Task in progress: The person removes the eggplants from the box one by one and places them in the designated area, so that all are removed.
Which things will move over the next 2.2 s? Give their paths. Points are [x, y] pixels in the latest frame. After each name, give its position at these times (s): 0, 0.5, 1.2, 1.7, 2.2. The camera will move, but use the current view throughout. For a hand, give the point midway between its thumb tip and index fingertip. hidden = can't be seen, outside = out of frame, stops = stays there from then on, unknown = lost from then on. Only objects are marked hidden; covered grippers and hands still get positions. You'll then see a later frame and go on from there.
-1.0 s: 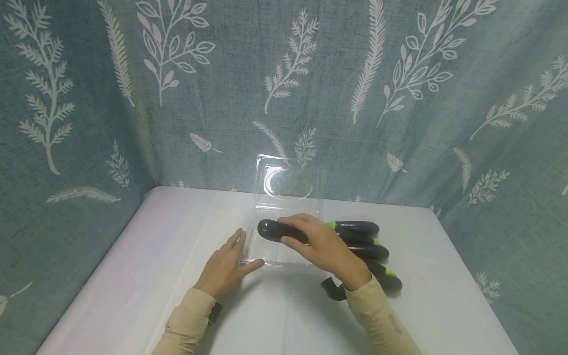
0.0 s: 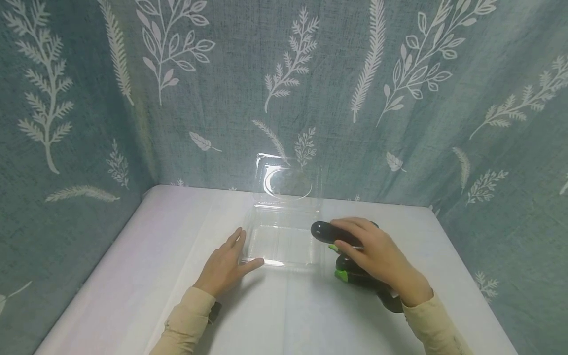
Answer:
dark purple eggplant: [341, 235] [361, 243] [362, 282] [360, 288] [362, 289]
right hand: [326, 234] [346, 243] [347, 280] [345, 286] [347, 287]

